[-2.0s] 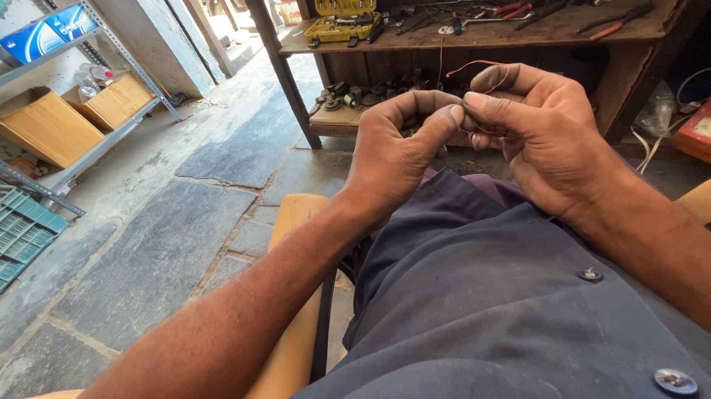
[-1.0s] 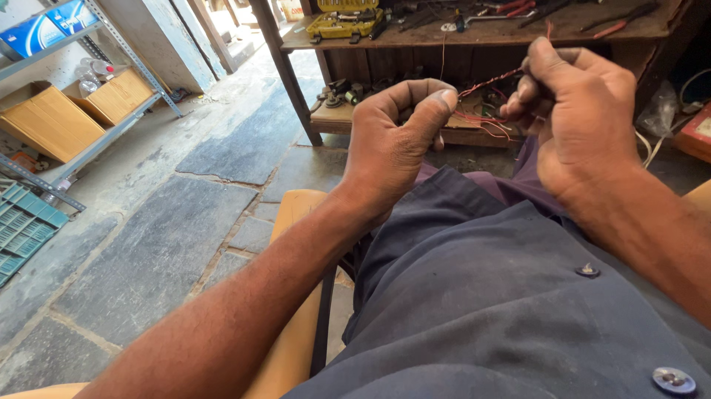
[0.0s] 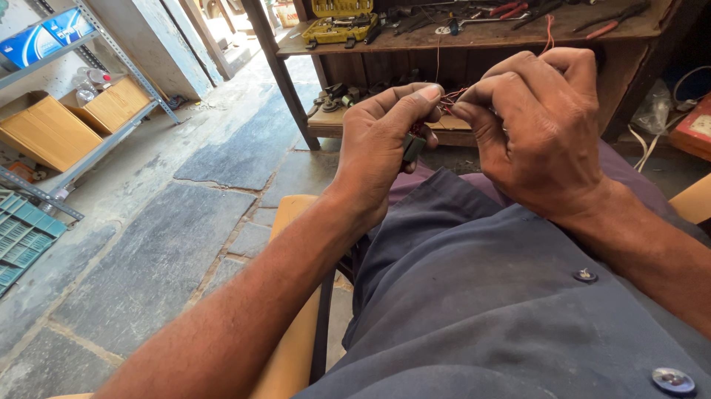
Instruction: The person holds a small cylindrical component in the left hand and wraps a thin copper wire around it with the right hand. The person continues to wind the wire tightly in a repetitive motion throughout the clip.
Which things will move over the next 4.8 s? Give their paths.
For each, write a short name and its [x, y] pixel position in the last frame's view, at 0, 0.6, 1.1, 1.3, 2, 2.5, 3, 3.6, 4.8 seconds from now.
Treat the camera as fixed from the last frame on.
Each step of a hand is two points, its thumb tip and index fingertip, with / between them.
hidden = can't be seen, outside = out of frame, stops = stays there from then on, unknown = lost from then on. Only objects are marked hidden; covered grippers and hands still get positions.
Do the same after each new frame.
small copper-wound motor armature: [412, 146] [410, 152] [401, 123] [404, 127] [410, 151] [415, 158] [407, 128] [405, 149] [423, 143]
thin copper wire: [458, 95] [449, 106] [451, 103] [456, 109] [451, 109] [496, 133] [505, 78] [477, 75] [487, 108]
left hand: [428, 91]/[439, 94] [428, 98]/[439, 107] [439, 101]/[449, 104] [449, 108]/[452, 107] [429, 95]/[437, 121] [439, 101]/[453, 124] [450, 105]/[454, 104] [420, 91]/[430, 120] [424, 115]/[449, 92]
right hand: [458, 106]/[480, 106] [464, 109]/[454, 105] [456, 112]/[464, 106] [466, 102]/[457, 114] [462, 124]/[449, 94] [449, 117]/[463, 107] [466, 95]/[457, 109] [459, 112]/[458, 110] [456, 106]/[478, 106]

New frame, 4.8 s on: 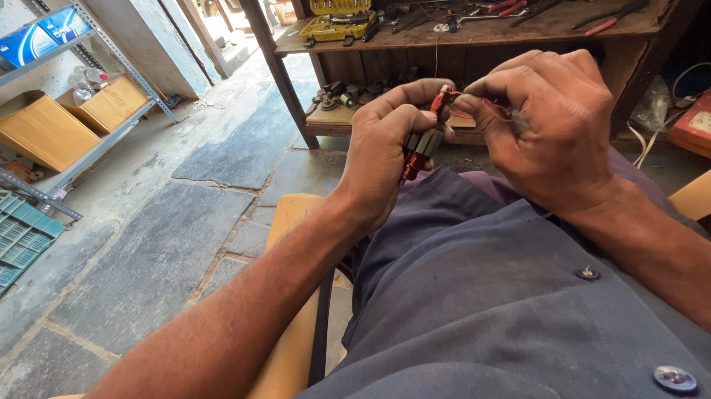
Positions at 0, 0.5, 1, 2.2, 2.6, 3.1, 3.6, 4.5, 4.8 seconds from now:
small copper-wound motor armature: [424, 140] [431, 140] [429, 143] [437, 141] [439, 118] [412, 129] [429, 141] [420, 137] [427, 142]
thin copper wire: [489, 104] [484, 123] [479, 118] [520, 65] [502, 79] [470, 67] [464, 96] [470, 86] [478, 105]
left hand: [425, 111]/[451, 88] [440, 121]/[457, 83] [438, 116]/[458, 79] [445, 116]/[463, 82] [438, 118]/[460, 79] [413, 98]/[429, 67] [438, 116]/[455, 81] [421, 111]/[441, 79] [426, 115]/[450, 88]
right hand: [458, 102]/[480, 102] [479, 86]/[467, 95] [506, 60]/[498, 52] [487, 94]/[486, 101] [485, 84]/[468, 103] [478, 90]/[501, 64] [472, 105]/[482, 97] [495, 105]/[478, 53] [461, 113]/[466, 94]

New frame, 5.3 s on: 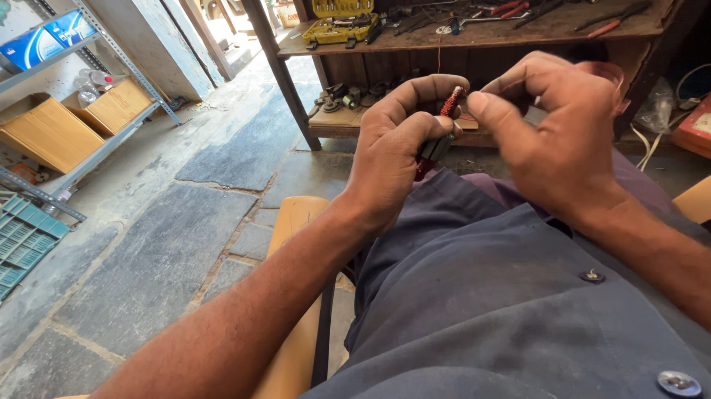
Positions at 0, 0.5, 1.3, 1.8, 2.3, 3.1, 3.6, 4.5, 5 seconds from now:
small copper-wound motor armature: [434, 144] [426, 141] [405, 126] [402, 147] [410, 154] [415, 133] [411, 142] [400, 136] [349, 112]
thin copper wire: [473, 98] [502, 83] [510, 83] [474, 67] [474, 114] [489, 127] [464, 95] [454, 90] [384, 80]
left hand: [443, 119]/[463, 85] [432, 120]/[452, 85] [452, 102]/[456, 100] [421, 89]/[428, 98] [432, 101]/[442, 108] [459, 108]/[459, 105] [431, 94]/[444, 103] [411, 80]/[424, 88] [346, 61]/[356, 76]
right hand: [477, 97]/[490, 100] [490, 82]/[466, 108] [500, 75]/[491, 89] [523, 62]/[537, 44] [470, 129]/[460, 97] [488, 99]/[469, 112] [501, 85]/[515, 37] [482, 101]/[493, 105] [571, 43]/[557, 83]

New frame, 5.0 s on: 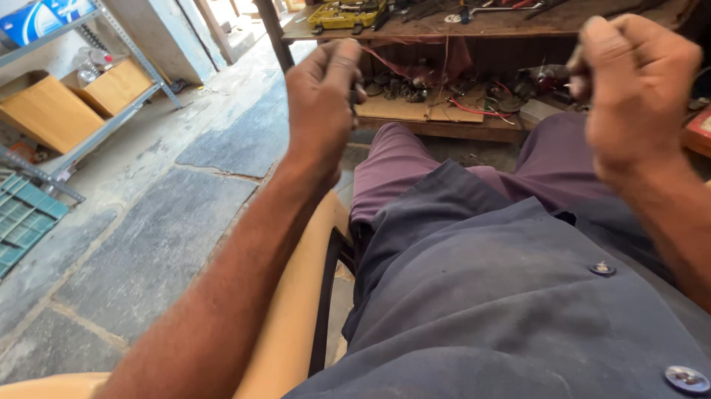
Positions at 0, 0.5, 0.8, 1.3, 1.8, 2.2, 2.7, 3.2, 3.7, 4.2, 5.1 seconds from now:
small copper-wound motor armature: [354, 98] [397, 121] [397, 123] [406, 124] [413, 143] [424, 152] [420, 121] [413, 120] [422, 155] [432, 162] [406, 120]
thin copper wire: [391, 64] [446, 84] [450, 81] [463, 87] [459, 105] [466, 107] [508, 101] [489, 126] [495, 108] [506, 134] [487, 79]
left hand: [353, 43]/[363, 59] [407, 70]/[416, 87] [407, 71]/[417, 89] [419, 74]/[428, 87] [433, 90]/[442, 107] [453, 100]/[462, 109] [462, 98]/[464, 100] [453, 96]/[455, 99] [451, 103]/[457, 126] [462, 107]/[473, 123] [445, 93]/[446, 102]
right hand: [587, 27]/[570, 69] [475, 102]/[482, 88] [493, 91]/[485, 73] [496, 89]/[501, 95] [479, 121]/[472, 95] [471, 116]/[477, 100] [481, 107]/[493, 107] [480, 97]/[467, 110] [466, 123]/[468, 93] [482, 114]/[497, 117] [461, 110]/[485, 99]

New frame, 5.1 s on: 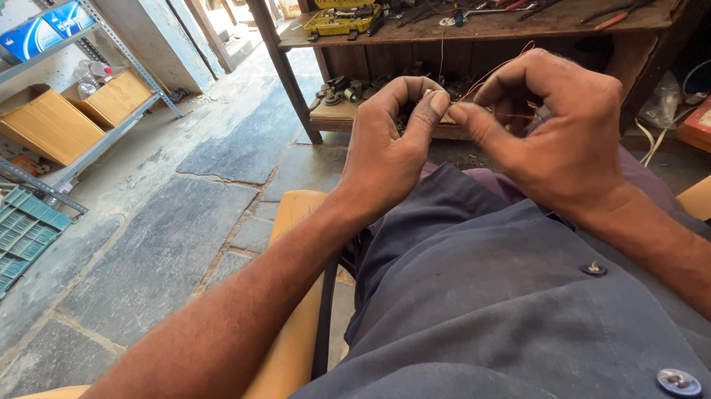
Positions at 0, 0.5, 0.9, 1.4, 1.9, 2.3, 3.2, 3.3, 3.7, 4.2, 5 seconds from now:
small copper-wound motor armature: [403, 122] [404, 124] [409, 123] [414, 130] [405, 150] [408, 165] [425, 154] [438, 150] [420, 123] [423, 151] [425, 121]
thin copper wire: [484, 80] [471, 105] [500, 93] [480, 136] [472, 89] [444, 149] [495, 105] [535, 83] [488, 65] [498, 82] [504, 54]
left hand: [443, 95]/[444, 103] [446, 97]/[449, 106] [451, 95]/[453, 101] [446, 106]/[443, 107] [425, 102]/[433, 112] [422, 117]/[439, 134] [436, 100]/[459, 117] [449, 92]/[469, 101] [459, 94]/[464, 92] [439, 88]/[466, 106] [471, 102]/[471, 92]
right hand: [459, 111]/[483, 100] [465, 115]/[473, 108] [464, 110]/[485, 107] [471, 110]/[461, 124] [473, 132]/[457, 75] [456, 134]/[452, 113] [465, 111]/[483, 108] [481, 90]/[492, 90] [494, 82]/[486, 92] [481, 119]/[470, 95] [497, 84]/[497, 86]

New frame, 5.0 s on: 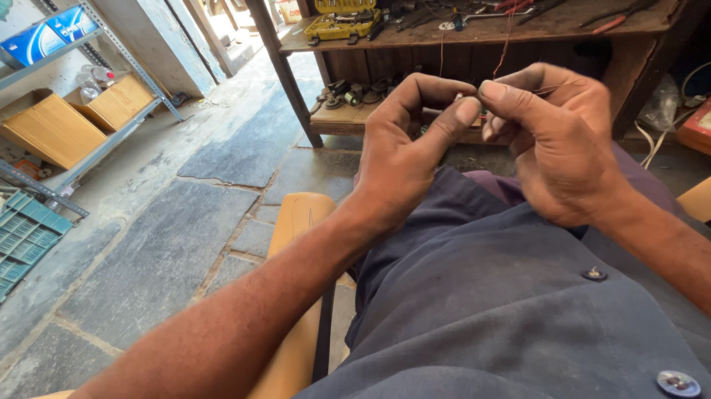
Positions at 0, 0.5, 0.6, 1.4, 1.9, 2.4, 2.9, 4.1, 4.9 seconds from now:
small copper-wound motor armature: [424, 126] [426, 125] [435, 160] [436, 155] [427, 131] [419, 155] [415, 161] [412, 166] [427, 160]
thin copper wire: [502, 60] [514, 53] [513, 57] [528, 85] [519, 83] [510, 76] [478, 114] [515, 107] [504, 92]
left hand: [470, 107]/[469, 98] [464, 105]/[469, 104] [453, 102]/[469, 104] [454, 101]/[463, 109] [462, 107]/[453, 99] [441, 100]/[446, 117] [442, 107]/[448, 126] [441, 110]/[449, 133] [447, 107]/[452, 117]
right hand: [495, 89]/[495, 91] [495, 91]/[489, 94] [501, 100]/[480, 79] [482, 94]/[487, 97] [487, 87]/[490, 111] [477, 97]/[463, 70] [484, 100]/[470, 88] [470, 124]/[468, 105] [473, 99]/[487, 104]

